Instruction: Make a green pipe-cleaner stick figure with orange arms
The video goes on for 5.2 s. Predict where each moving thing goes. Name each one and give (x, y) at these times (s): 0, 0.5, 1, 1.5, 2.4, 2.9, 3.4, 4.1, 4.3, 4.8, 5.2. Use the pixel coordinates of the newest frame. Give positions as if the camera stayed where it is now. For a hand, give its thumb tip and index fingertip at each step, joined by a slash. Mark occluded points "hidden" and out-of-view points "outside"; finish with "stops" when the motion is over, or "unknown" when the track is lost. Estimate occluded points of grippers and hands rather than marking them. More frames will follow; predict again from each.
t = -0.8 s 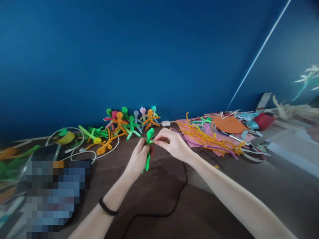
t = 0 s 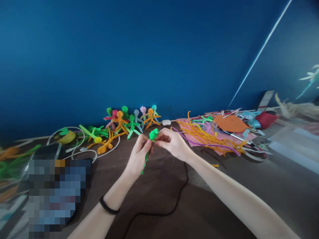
green pipe-cleaner figure: (149, 146) (147, 150) (154, 165) (153, 166) (147, 150) (149, 153) (154, 164) (151, 162) (148, 161) (145, 153) (144, 153)
light green pipe cleaner: (154, 141) (160, 146) (163, 156) (190, 141) (153, 146) (157, 147) (159, 152) (159, 149) (156, 147) (152, 147) (152, 148)
left hand: (152, 140)/(149, 147) (151, 140)/(149, 147) (166, 159)/(161, 163) (162, 156)/(161, 162) (150, 141)/(148, 143) (156, 146)/(154, 148) (164, 156)/(158, 155) (160, 155)/(159, 158) (157, 152)/(157, 154) (150, 144)/(151, 147) (152, 144)/(149, 146)
right hand: (154, 143)/(156, 141) (156, 146)/(155, 145) (164, 153)/(162, 155) (161, 150)/(160, 154) (155, 148)/(151, 148) (160, 149)/(159, 149) (160, 149)/(160, 151) (161, 145)/(161, 148) (159, 145)/(159, 147) (156, 148)/(156, 151) (156, 149)/(156, 151)

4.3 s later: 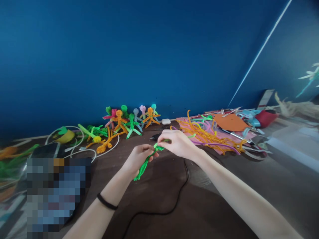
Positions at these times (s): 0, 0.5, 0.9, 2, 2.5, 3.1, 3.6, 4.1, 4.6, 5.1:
green pipe-cleaner figure: (148, 160) (144, 152) (144, 152) (151, 164) (146, 162) (145, 155) (147, 156) (150, 163) stops
light green pipe cleaner: (156, 145) (152, 146) (152, 147) (159, 156) (156, 152) (152, 147) (154, 149) (159, 157) (160, 155) (155, 152)
left hand: (156, 151)/(156, 153) (150, 143)/(151, 146) (151, 142)/(149, 145) (161, 159)/(155, 156) (156, 154)/(157, 152) (150, 146)/(148, 143) (155, 148)/(152, 146) (160, 156)/(156, 158) (161, 158)/(157, 156) (157, 155)/(158, 155)
right hand: (159, 144)/(159, 146) (156, 147)/(156, 150) (156, 148)/(155, 150) (160, 150)/(159, 153) (158, 149)/(157, 153) (155, 149)/(155, 152) (156, 153)/(156, 154) (161, 153)/(160, 155) (160, 150)/(161, 153) (156, 151)/(156, 153)

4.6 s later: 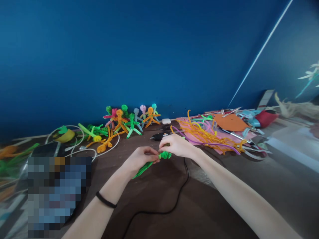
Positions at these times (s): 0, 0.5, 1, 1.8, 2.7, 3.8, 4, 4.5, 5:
green pipe-cleaner figure: (151, 163) (149, 163) (147, 157) (148, 152) (151, 140) (155, 139) (155, 140) (155, 140) (151, 147)
light green pipe cleaner: (160, 155) (156, 151) (153, 150) (155, 146) (152, 141) (175, 158) stops
left hand: (161, 158)/(158, 156) (157, 154)/(158, 154) (152, 149)/(153, 147) (155, 145)/(154, 144) (152, 142)/(151, 150) (153, 144)/(153, 147) (153, 144)/(152, 149) (154, 144)/(153, 147) (153, 142)/(149, 148)
right hand: (160, 150)/(161, 152) (157, 150)/(157, 153) (156, 152)/(156, 155) (156, 149)/(156, 152) (155, 145)/(151, 144) (157, 143)/(156, 141) (159, 144)/(152, 139) (160, 145)/(152, 141) (156, 146)/(152, 144)

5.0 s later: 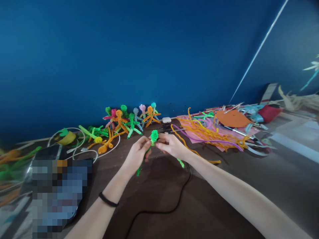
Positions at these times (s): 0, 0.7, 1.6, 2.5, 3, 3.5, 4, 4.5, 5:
green pipe-cleaner figure: (151, 146) (153, 143) (150, 147) (152, 137) (152, 138) (151, 142) (153, 139) (150, 139) (148, 148)
light green pipe cleaner: (177, 159) (176, 160) (166, 151) (152, 139) (169, 153) (153, 140) (169, 155) (152, 140) (153, 139)

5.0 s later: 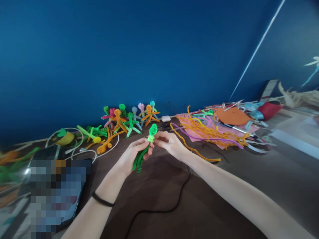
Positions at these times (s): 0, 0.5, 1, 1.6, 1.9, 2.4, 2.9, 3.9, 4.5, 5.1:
green pipe-cleaner figure: (146, 147) (152, 136) (152, 136) (147, 148) (148, 147) (151, 138) (151, 137) (151, 137) (151, 136) (151, 139)
light green pipe cleaner: (151, 139) (152, 138) (164, 149) (151, 137) (151, 138) (150, 139) (150, 138) (151, 139) (150, 136) (151, 139)

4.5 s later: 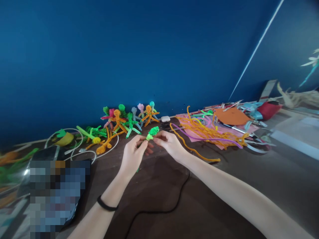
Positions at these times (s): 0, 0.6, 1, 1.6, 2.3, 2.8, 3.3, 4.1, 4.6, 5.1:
green pipe-cleaner figure: (150, 137) (151, 140) (150, 137) (148, 149) (151, 137) (151, 143) (152, 146) (151, 137) (151, 138) (149, 150)
left hand: (150, 141)/(150, 143) (150, 145)/(149, 143) (146, 144)/(147, 144) (154, 142)/(154, 144) (152, 143)/(152, 149) (155, 142)/(154, 149) (155, 145)/(153, 153) (148, 145)/(148, 149) (154, 142)/(153, 152) (155, 142)/(154, 148)

